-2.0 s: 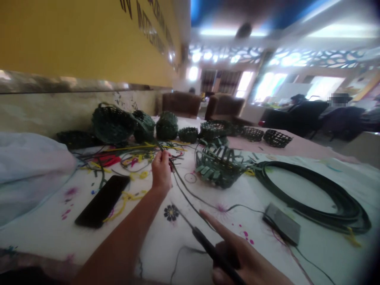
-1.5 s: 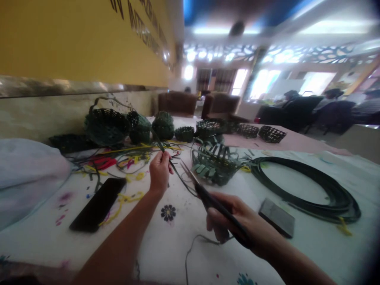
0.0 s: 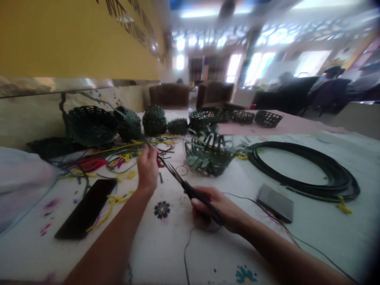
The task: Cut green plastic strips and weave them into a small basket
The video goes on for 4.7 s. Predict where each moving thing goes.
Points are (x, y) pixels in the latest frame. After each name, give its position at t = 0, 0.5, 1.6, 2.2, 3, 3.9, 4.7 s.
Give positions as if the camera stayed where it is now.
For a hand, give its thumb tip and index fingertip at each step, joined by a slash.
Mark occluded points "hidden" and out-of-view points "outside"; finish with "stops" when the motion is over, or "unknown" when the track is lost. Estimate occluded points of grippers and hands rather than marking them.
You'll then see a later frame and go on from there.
long green plastic strip: (158, 154) (158, 154) (161, 157) (163, 160) (162, 161) (163, 160) (166, 160)
left hand: (155, 146)/(158, 153) (157, 146)/(159, 153) (159, 146)/(161, 155) (163, 149)/(164, 159) (162, 150)/(162, 157) (162, 148)/(163, 156) (167, 148)/(168, 158)
right hand: (190, 203)/(192, 205) (191, 202)/(194, 203) (194, 199)/(195, 205) (188, 204)/(185, 200) (187, 207)/(191, 208) stops

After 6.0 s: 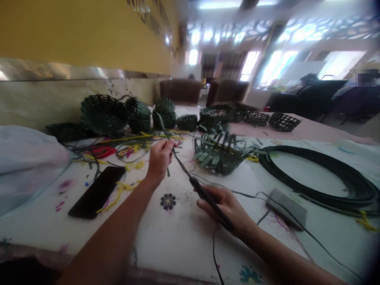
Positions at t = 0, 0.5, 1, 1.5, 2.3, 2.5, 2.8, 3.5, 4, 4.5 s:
right hand: (195, 202)/(196, 200) (200, 197)/(194, 194) (198, 199)/(193, 192) (198, 199)/(192, 189) (196, 202)/(190, 191) (197, 202)/(191, 193) (198, 199)/(191, 193) (199, 200)/(192, 191) (197, 205)/(192, 197) (197, 205)/(194, 200)

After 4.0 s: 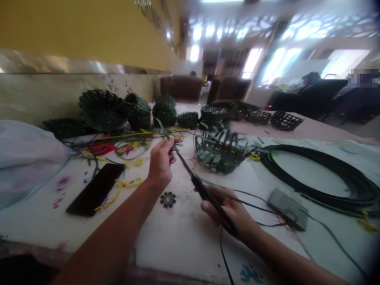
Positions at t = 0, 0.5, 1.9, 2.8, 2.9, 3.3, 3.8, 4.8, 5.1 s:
long green plastic strip: (176, 150) (176, 151) (177, 149) (177, 149) (176, 148) (169, 144) stops
left hand: (173, 138)/(178, 142) (175, 138)/(177, 146) (178, 137)/(180, 145) (177, 136)/(179, 144) (176, 136)/(178, 145) (164, 131)/(167, 139) unknown
right hand: (198, 203)/(193, 195) (198, 204)/(195, 199) (198, 200)/(192, 191) (198, 201)/(197, 198) (201, 199)/(194, 191) (206, 197)/(195, 190) (199, 203)/(196, 195) (205, 206)/(199, 200) (203, 204)/(203, 203)

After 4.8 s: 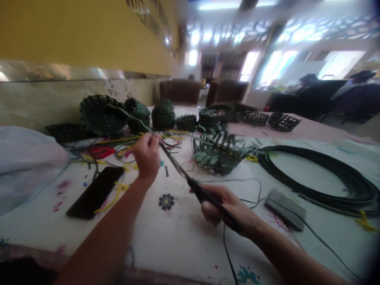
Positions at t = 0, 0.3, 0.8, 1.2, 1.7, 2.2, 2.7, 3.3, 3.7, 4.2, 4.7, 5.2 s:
long green plastic strip: (163, 146) (164, 147) (173, 151) (164, 147) (162, 147) (169, 150) (175, 154) (175, 154) (171, 151) (175, 154) (171, 151) (175, 155)
left hand: (157, 134)/(161, 143) (158, 135)/(162, 144) (171, 141)/(173, 152) (158, 134)/(161, 144) (155, 133)/(158, 143) (165, 138)/(168, 148) (175, 143)/(178, 152) (174, 143)/(178, 152) (170, 140)/(172, 148) (173, 143)/(175, 150) (170, 141)/(171, 146) (176, 145)/(176, 151)
right hand: (200, 207)/(196, 201) (198, 205)/(200, 204) (199, 202)/(194, 196) (201, 204)/(195, 199) (200, 204)/(198, 204) (197, 203)/(195, 200) (195, 203)/(192, 196) (196, 203)/(196, 202) (193, 204)/(193, 199) (195, 203)/(204, 206) (193, 204)/(198, 203) (193, 203)/(193, 198)

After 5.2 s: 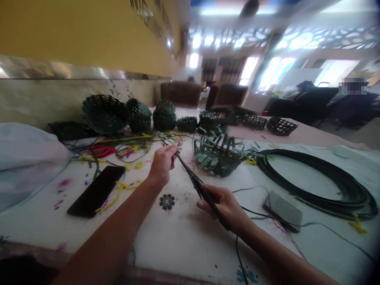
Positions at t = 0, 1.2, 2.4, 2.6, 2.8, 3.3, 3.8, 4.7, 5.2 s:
left hand: (178, 146)/(178, 152) (179, 144)/(180, 152) (173, 138)/(174, 148) (173, 137)/(174, 148) (178, 139)/(178, 150) (178, 138)/(177, 149) (176, 141)/(178, 151) stops
right hand: (195, 202)/(194, 198) (196, 204)/(204, 206) (199, 205)/(194, 204) (197, 206)/(192, 201) (198, 205)/(190, 194) (197, 206)/(198, 205) (194, 206)/(191, 199) (196, 205)/(190, 196) (196, 206)/(191, 200)

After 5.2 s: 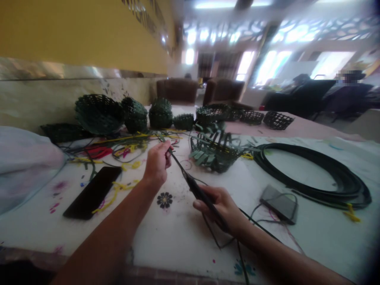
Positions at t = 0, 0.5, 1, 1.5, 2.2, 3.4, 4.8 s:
left hand: (170, 140)/(170, 149) (173, 142)/(176, 150) (174, 143)/(177, 150) (175, 142)/(177, 150) (170, 139)/(171, 146) (176, 145)/(179, 148) (171, 138)/(171, 146)

